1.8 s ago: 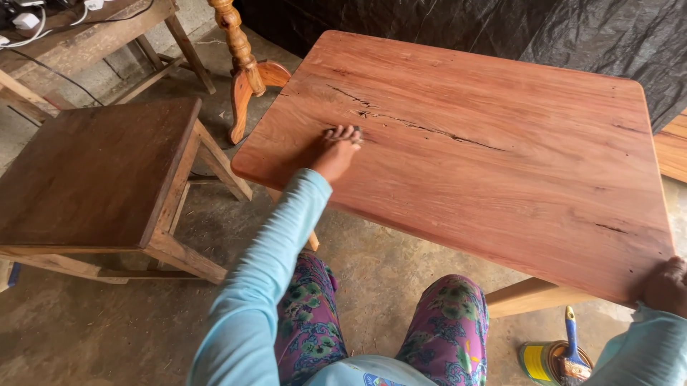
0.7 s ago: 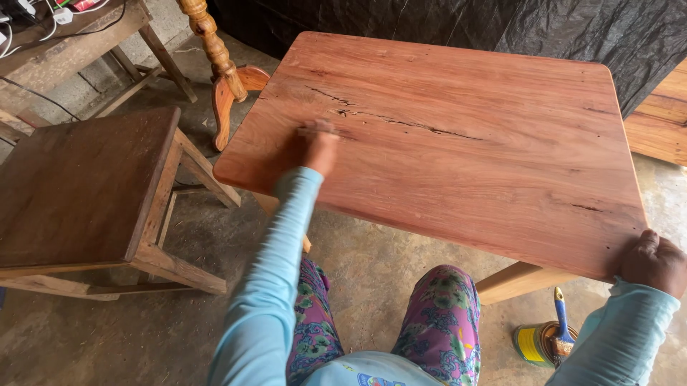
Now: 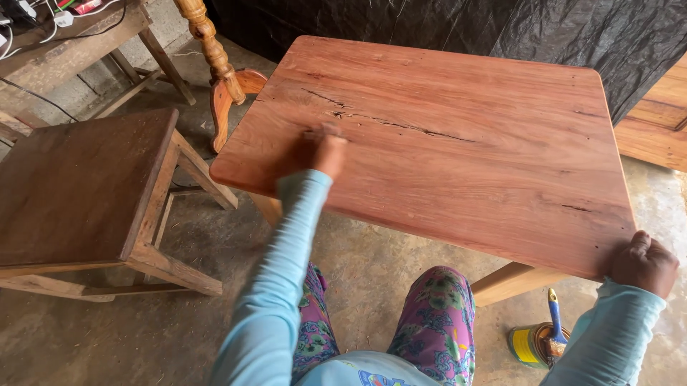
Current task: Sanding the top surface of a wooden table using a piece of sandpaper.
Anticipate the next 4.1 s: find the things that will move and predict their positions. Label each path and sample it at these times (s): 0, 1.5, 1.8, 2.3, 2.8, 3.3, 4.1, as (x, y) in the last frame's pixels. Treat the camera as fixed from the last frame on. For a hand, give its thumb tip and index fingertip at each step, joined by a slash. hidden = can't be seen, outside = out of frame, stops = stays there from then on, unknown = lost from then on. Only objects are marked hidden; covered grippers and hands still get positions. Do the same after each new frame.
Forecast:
dark folded piece of sandpaper: (323, 133) (436, 168) (420, 186) (501, 229) (495, 218) (376, 195) (533, 228)
left hand: (342, 138)/(343, 135) (431, 176)/(433, 166) (413, 192)/(417, 175) (232, 131)/(220, 120) (229, 131)/(213, 120) (224, 132)/(215, 124) (227, 136)/(221, 131)
right hand: (644, 243)/(628, 247) (437, 201)/(462, 151) (425, 195)/(423, 165) (514, 248)/(509, 228) (479, 225)/(488, 218) (356, 209)/(362, 185) (523, 242)/(520, 225)

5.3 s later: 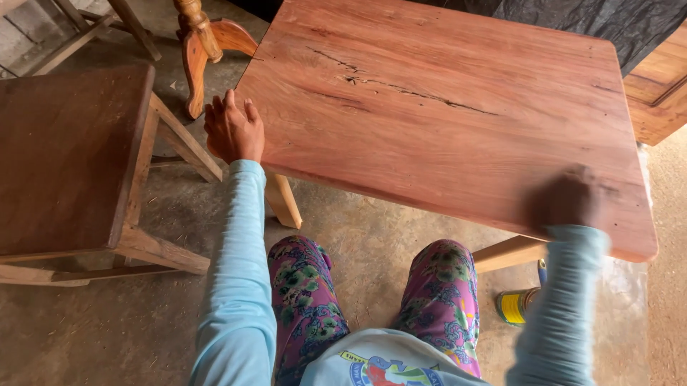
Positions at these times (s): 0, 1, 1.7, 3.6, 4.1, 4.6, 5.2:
dark folded piece of sandpaper: (576, 178) (446, 122) (570, 135) (623, 282) (575, 266) (650, 243) (577, 221)
left hand: (249, 104)/(231, 94) (251, 107)/(232, 98) (253, 108)/(237, 101) (248, 112)/(241, 112) (244, 118)/(241, 119) stops
right hand: (553, 187)/(565, 181) (442, 142)/(446, 114) (529, 161)/(534, 134) (639, 294)/(651, 290) (585, 271)/(585, 260) (668, 264)/(672, 244) (548, 229)/(568, 205)

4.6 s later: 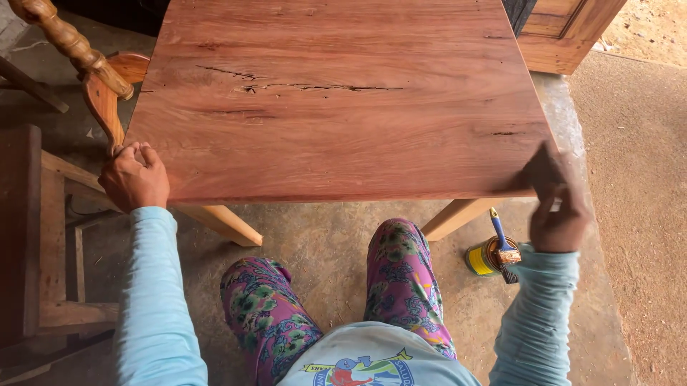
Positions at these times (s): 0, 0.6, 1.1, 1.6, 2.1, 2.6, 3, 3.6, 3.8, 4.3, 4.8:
dark folded piece of sandpaper: (544, 169) (485, 165) (388, 169) (480, 154) (498, 161) (439, 175) (543, 169) (467, 159) (490, 159) (476, 157) (354, 166)
right hand: (561, 184)/(562, 165) (463, 179)/(474, 153) (377, 189)/(376, 169) (467, 161)/(470, 144) (486, 170)/(487, 153) (427, 185)/(431, 163) (525, 172)/(528, 163) (449, 171)/(453, 152) (473, 163)/(476, 149) (462, 167)/(463, 152) (340, 190)/(336, 165)

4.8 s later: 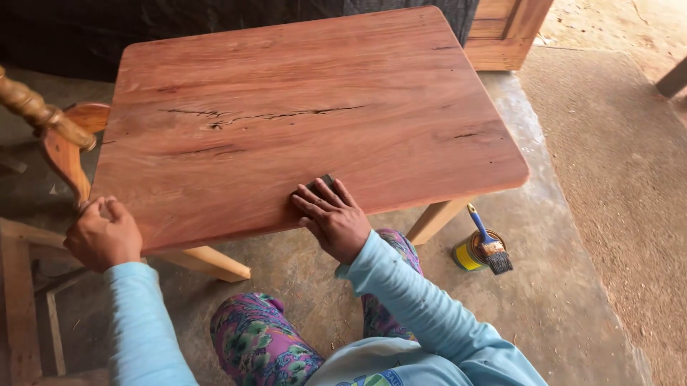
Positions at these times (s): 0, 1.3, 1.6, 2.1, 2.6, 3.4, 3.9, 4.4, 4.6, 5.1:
dark folded piece of sandpaper: (320, 190) (501, 162) (520, 160) (529, 156) (527, 154) (521, 163) (524, 163) (519, 168) (523, 152) (504, 155)
left hand: (110, 206)/(111, 202) (106, 213)/(101, 209) (101, 213)/(97, 210) (103, 213)/(99, 208) (104, 217)/(102, 212) (105, 215)/(101, 210) (105, 218)/(101, 213) (104, 210)/(96, 210) (106, 213)/(99, 210) (114, 214)/(114, 210)
right hand: (310, 216)/(302, 192) (478, 168)/(492, 148) (485, 165)/(492, 147) (499, 159)/(505, 144) (503, 156)/(507, 142) (491, 165)/(496, 148) (494, 162)/(501, 146) (487, 168)/(495, 150) (495, 149)/(502, 136) (471, 160)/(480, 143)

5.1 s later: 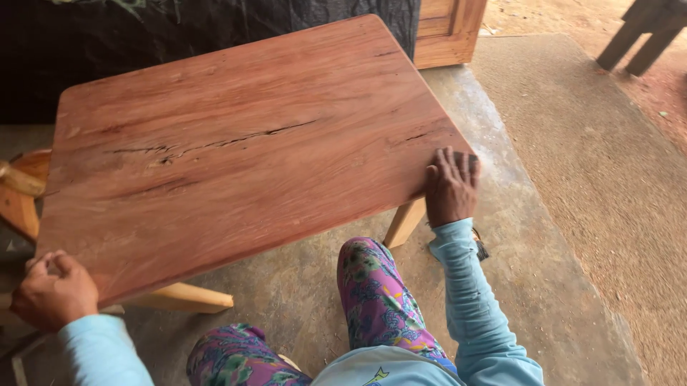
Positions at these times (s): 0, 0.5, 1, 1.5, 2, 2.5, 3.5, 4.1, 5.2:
dark folded piece of sandpaper: (456, 162) (246, 224) (404, 183) (245, 233) (380, 184) (378, 157) (445, 134) (373, 127) hidden
left hand: (59, 267)/(60, 261) (47, 252)/(48, 251) (49, 249)/(45, 251) (47, 248)/(46, 249) (48, 253)/(44, 255) (50, 261)/(52, 255) (59, 266)/(59, 265) (50, 270)/(53, 266) (55, 260)/(57, 258)
right hand: (426, 170)/(432, 152) (243, 254)/(231, 228) (393, 191)/(391, 175) (243, 261)/(227, 238) (372, 201)/(366, 187) (367, 182)/(362, 179) (425, 145)/(424, 128) (371, 150)/(363, 142) unknown

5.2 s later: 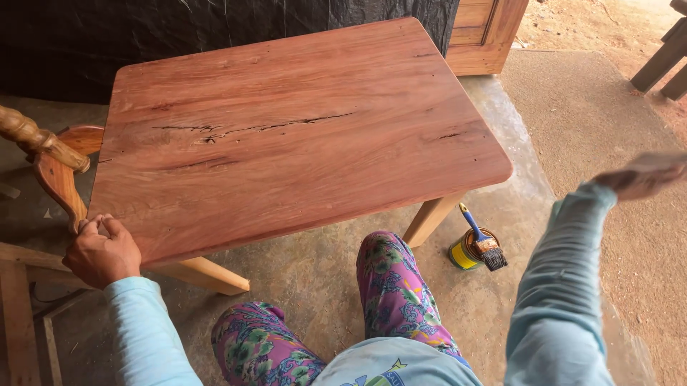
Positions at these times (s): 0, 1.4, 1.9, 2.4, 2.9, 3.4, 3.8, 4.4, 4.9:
dark folded piece of sandpaper: hidden (543, 206) (366, 184) (238, 218) (318, 202) (341, 207) (331, 196) (235, 215) (216, 217)
left hand: (107, 223)/(108, 221) (96, 218)/(85, 215) (336, 224)/(310, 192) (249, 232)/(245, 215) (330, 214)/(323, 185) (359, 224)/(350, 195) (351, 212)/(342, 192) (259, 218)/(241, 205) (237, 222)/(233, 216)

